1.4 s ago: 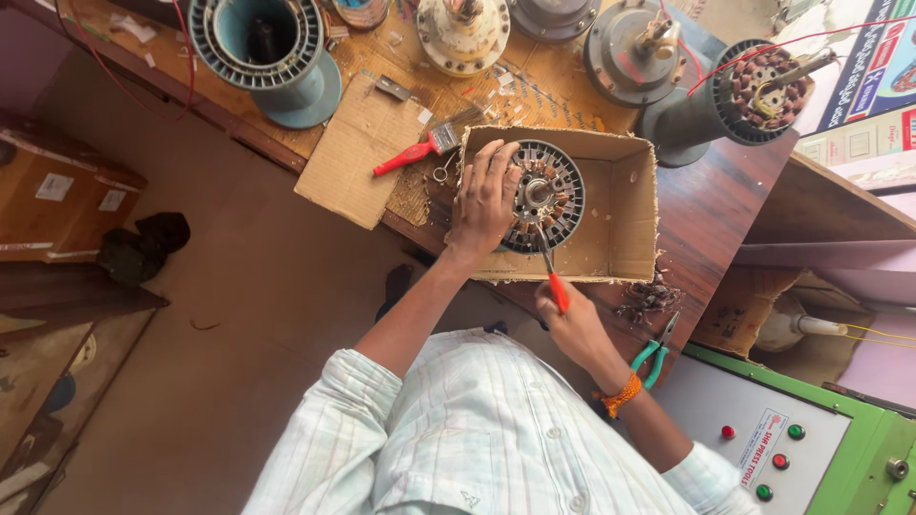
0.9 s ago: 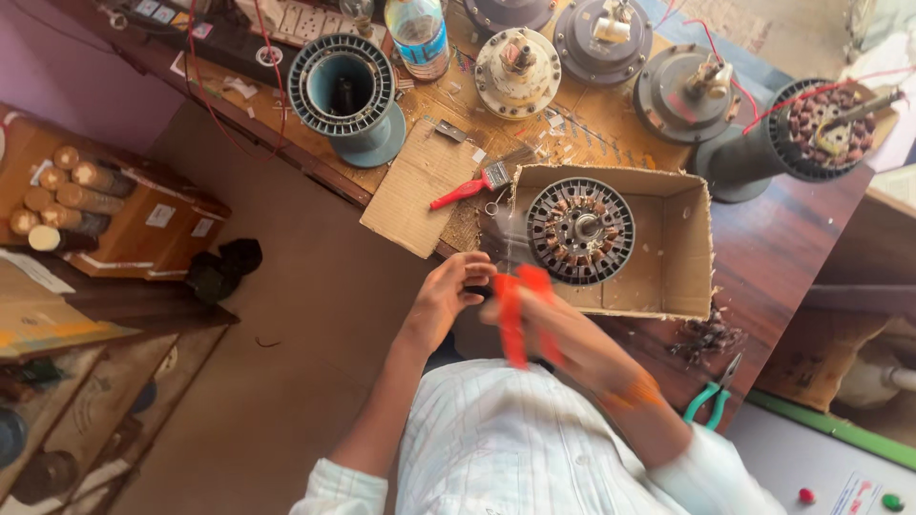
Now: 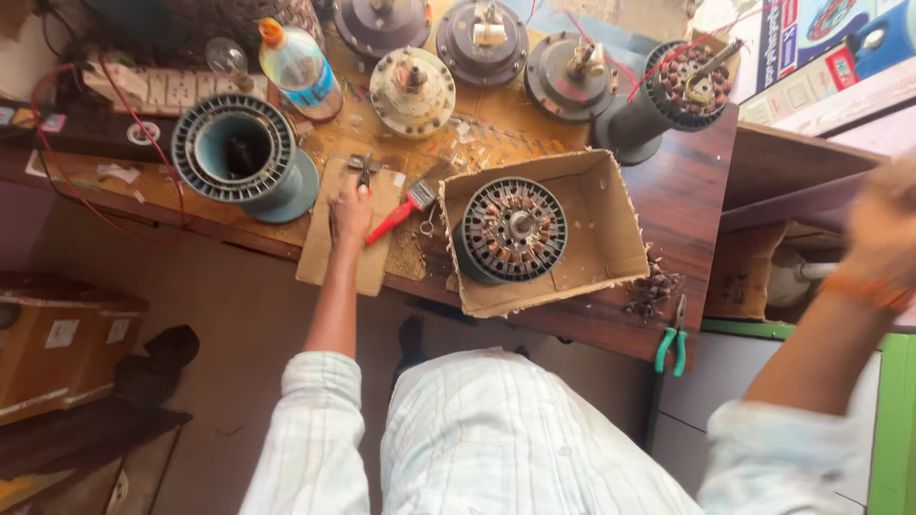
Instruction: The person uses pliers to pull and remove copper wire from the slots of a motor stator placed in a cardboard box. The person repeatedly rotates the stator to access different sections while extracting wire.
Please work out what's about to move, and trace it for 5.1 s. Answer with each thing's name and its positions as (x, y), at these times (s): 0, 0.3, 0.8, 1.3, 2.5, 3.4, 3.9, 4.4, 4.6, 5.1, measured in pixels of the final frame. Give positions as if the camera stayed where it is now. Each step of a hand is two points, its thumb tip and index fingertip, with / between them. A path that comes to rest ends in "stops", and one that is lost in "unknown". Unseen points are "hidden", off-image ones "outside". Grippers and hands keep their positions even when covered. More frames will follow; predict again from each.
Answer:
motor stator with copper windings: (514, 229) (514, 229) (525, 219) (560, 248) (501, 233) (495, 222) (515, 228) stops
green-handled needle-nose pliers: (674, 338) (674, 338) (674, 338) (674, 338) (674, 338) (679, 330) (618, 311) (587, 274) stops
left hand: (367, 183)/(362, 182) (427, 201)/(430, 195) (536, 200)/(524, 188) (568, 208)/(560, 200) (474, 239)/(446, 211) (475, 216)/(466, 183) (499, 193)/(497, 189) (495, 197)/(501, 192) stops
right hand: outside (722, 346)/(722, 347) (632, 267)/(615, 262) (650, 252)/(561, 217) (546, 247)/(547, 215) (663, 328)/(705, 319) (633, 330)/(633, 296) (602, 291)/(585, 263) (601, 291)/(582, 258) (587, 284)/(586, 250)

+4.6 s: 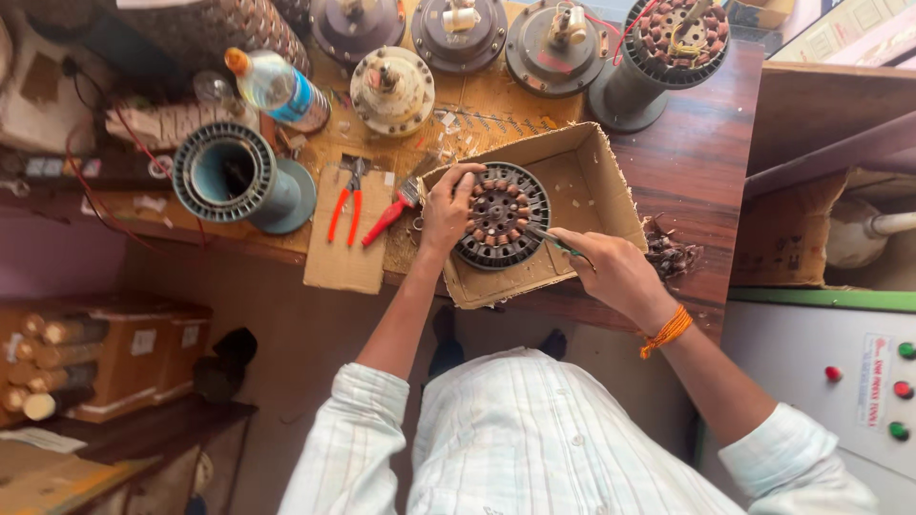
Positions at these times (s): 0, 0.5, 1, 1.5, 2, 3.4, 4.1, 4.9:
green-handled needle-nose pliers: (563, 246) (563, 247) (552, 251) (553, 251) (560, 239) (568, 241) (540, 265) (558, 264)
left hand: (469, 180)/(480, 175) (470, 181)/(481, 174) (464, 175)/(478, 170) (462, 173)/(470, 167) (491, 211)/(469, 162) (496, 196)/(473, 168) (482, 198)/(461, 171) (482, 201)/(461, 175)
right hand: (574, 266)/(553, 233) (562, 260)/(561, 226) (566, 269)/(568, 260) (559, 269)/(548, 240) (573, 259)/(548, 234) (573, 258)/(567, 250) (550, 275)/(541, 286) (563, 263)/(534, 256)

